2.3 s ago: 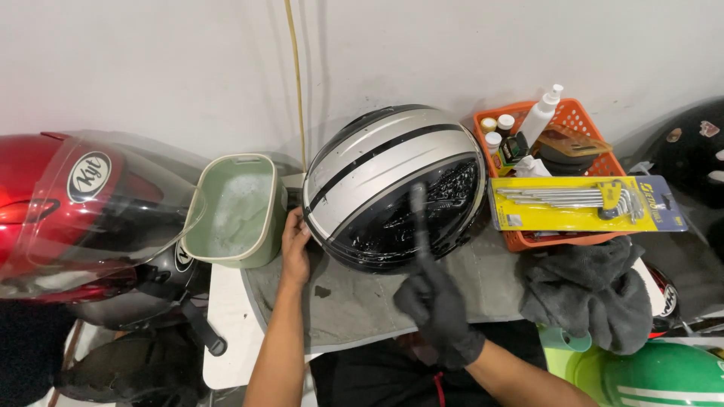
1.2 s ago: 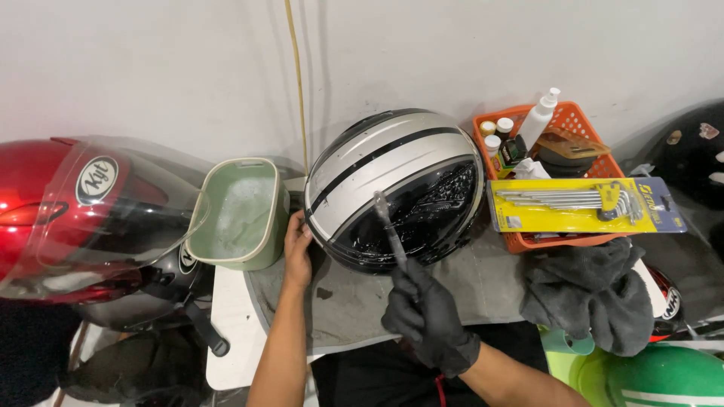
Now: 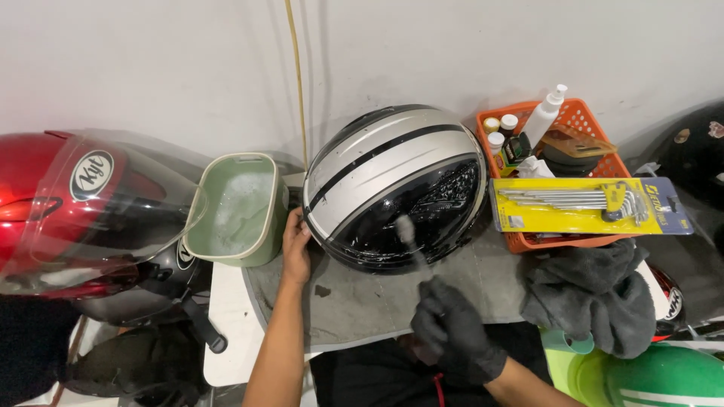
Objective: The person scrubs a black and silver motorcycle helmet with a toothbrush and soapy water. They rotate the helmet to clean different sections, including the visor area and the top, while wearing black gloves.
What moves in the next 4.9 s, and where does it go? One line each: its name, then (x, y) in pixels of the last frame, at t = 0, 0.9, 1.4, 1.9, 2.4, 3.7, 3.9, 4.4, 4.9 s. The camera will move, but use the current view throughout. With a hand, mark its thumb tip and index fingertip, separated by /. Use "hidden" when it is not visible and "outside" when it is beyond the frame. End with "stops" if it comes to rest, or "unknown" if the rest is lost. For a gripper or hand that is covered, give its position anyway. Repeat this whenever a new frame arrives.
black and silver striped motorcycle helmet: (395, 189) (392, 190) (390, 189) (392, 189) (382, 177) (380, 176) (380, 176) (393, 171) (390, 173)
toothbrush: (421, 260) (427, 276) (421, 281) (504, 251) (500, 175) (429, 257) (420, 262) (246, 237) (246, 231)
left hand: (309, 226)/(313, 212) (308, 229)/(310, 211) (307, 228)/(311, 210) (303, 233)/(312, 203) (313, 244)/(306, 229) (314, 231)/(305, 202) (314, 230)/(306, 202) (318, 225)/(307, 198) (305, 222)/(293, 198)
right hand: (433, 278)/(436, 311) (439, 285)/(440, 319) (432, 289)/(435, 320) (487, 284)/(481, 241) (501, 197)/(486, 181) (432, 276)/(419, 287) (425, 280)/(415, 296) (262, 248)/(253, 239) (254, 239)/(258, 242)

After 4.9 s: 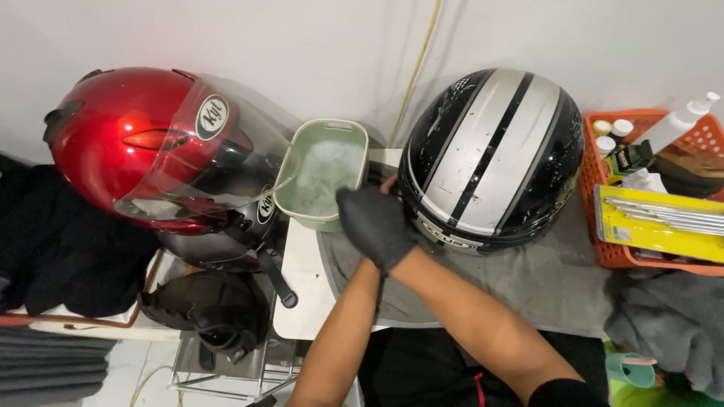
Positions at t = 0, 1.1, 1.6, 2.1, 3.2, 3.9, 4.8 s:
black and silver striped motorcycle helmet: (491, 161) (470, 164) stops
toothbrush: (338, 194) (569, 188) (544, 177) (511, 229) (546, 212) (535, 238) (489, 257)
right hand: (345, 203)/(347, 207) (577, 199)/(575, 186) (567, 201)/(562, 188) (532, 232)/(524, 228) (568, 232)/(573, 217) (550, 248)/(551, 235) (503, 274)/(503, 260)

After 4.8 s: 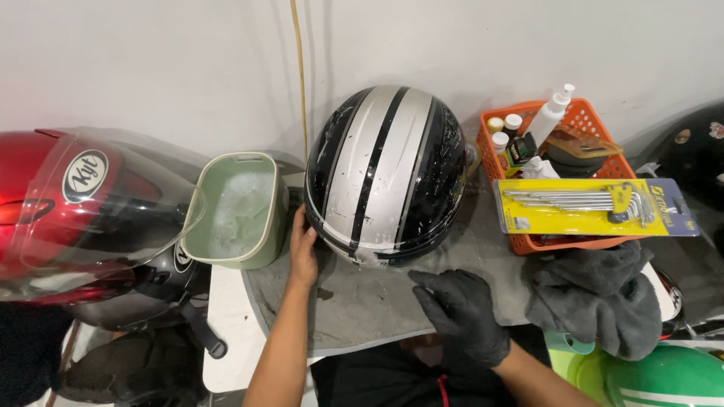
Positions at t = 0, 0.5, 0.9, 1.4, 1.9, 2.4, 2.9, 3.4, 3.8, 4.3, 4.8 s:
toothbrush: (402, 272) (402, 285) (449, 269) (435, 275) (445, 261) (439, 263) (421, 287) (429, 271) (376, 287) (423, 274) (434, 251)
right hand: (416, 287)/(414, 274) (416, 298)/(419, 288) (457, 286)/(464, 276) (443, 293)/(448, 286) (443, 280)/(430, 278) (429, 286)/(423, 307) (418, 304)/(413, 328) (427, 284)/(422, 312) (376, 302)/(372, 318) (418, 312)/(414, 318) (447, 264)/(446, 256)

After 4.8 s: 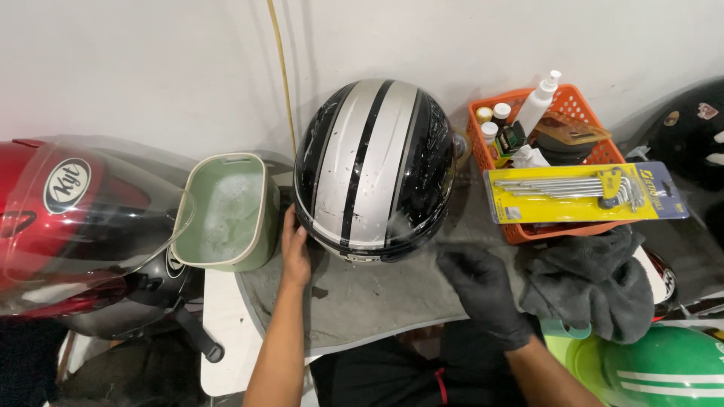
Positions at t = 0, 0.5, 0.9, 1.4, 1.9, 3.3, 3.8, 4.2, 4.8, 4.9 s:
toothbrush: (425, 244) (424, 241) (398, 260) (390, 257) (389, 263) (410, 263) (419, 261) (427, 254) (438, 246) (432, 255)
right hand: (439, 257)/(437, 249) (436, 248)/(434, 241) (417, 260)/(415, 256) (412, 264)/(409, 258) (405, 270)/(407, 267) (430, 263)/(429, 260) (440, 262)/(438, 259) (444, 256)/(444, 257) (452, 248)/(454, 246) (448, 253)/(450, 254)

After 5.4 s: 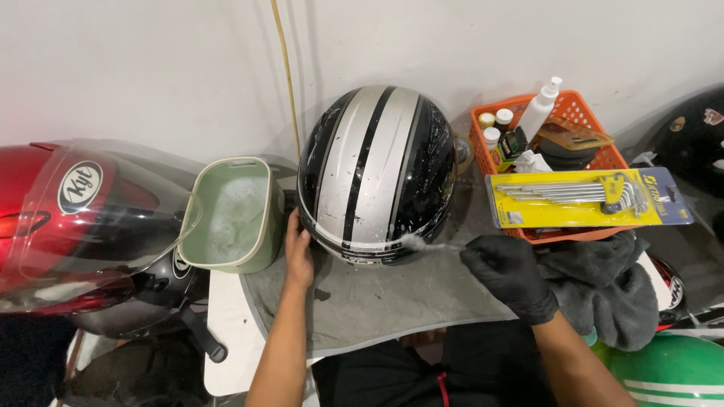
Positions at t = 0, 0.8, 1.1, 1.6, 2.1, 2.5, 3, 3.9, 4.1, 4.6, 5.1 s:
toothbrush: (446, 246) (442, 257) (435, 263) (452, 250) (452, 251) (447, 259) (459, 242) (436, 248) (414, 280) (437, 245) (424, 275)
right hand: (463, 244)/(464, 255) (460, 253)/(462, 261) (446, 262)/(453, 266) (462, 250)/(464, 257) (462, 250)/(466, 263) (458, 255)/(463, 264) (471, 244)/(470, 259) (438, 263)/(426, 295) (415, 293)/(404, 330) (436, 261)/(423, 288) (422, 287)/(412, 327)

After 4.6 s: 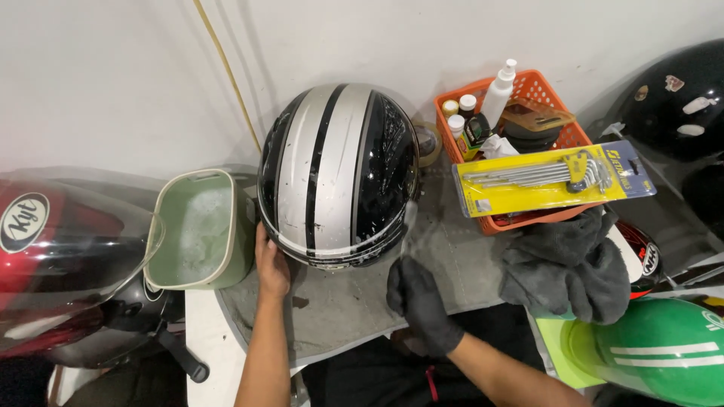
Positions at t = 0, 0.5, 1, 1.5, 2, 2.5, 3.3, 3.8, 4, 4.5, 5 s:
toothbrush: (405, 241) (394, 272) (408, 239) (389, 266) (400, 257) (391, 265) (411, 247) (407, 248) (414, 225) (399, 265) (403, 258)
right hand: (406, 257)/(395, 285) (393, 284)/(386, 325) (407, 258)/(398, 288) (396, 288)/(397, 286) (399, 275)/(393, 313) (394, 281)/(391, 322) (411, 262)/(410, 290) (404, 261)/(402, 294) (416, 245)/(411, 268) (404, 287)/(407, 301) (405, 276)/(406, 302)

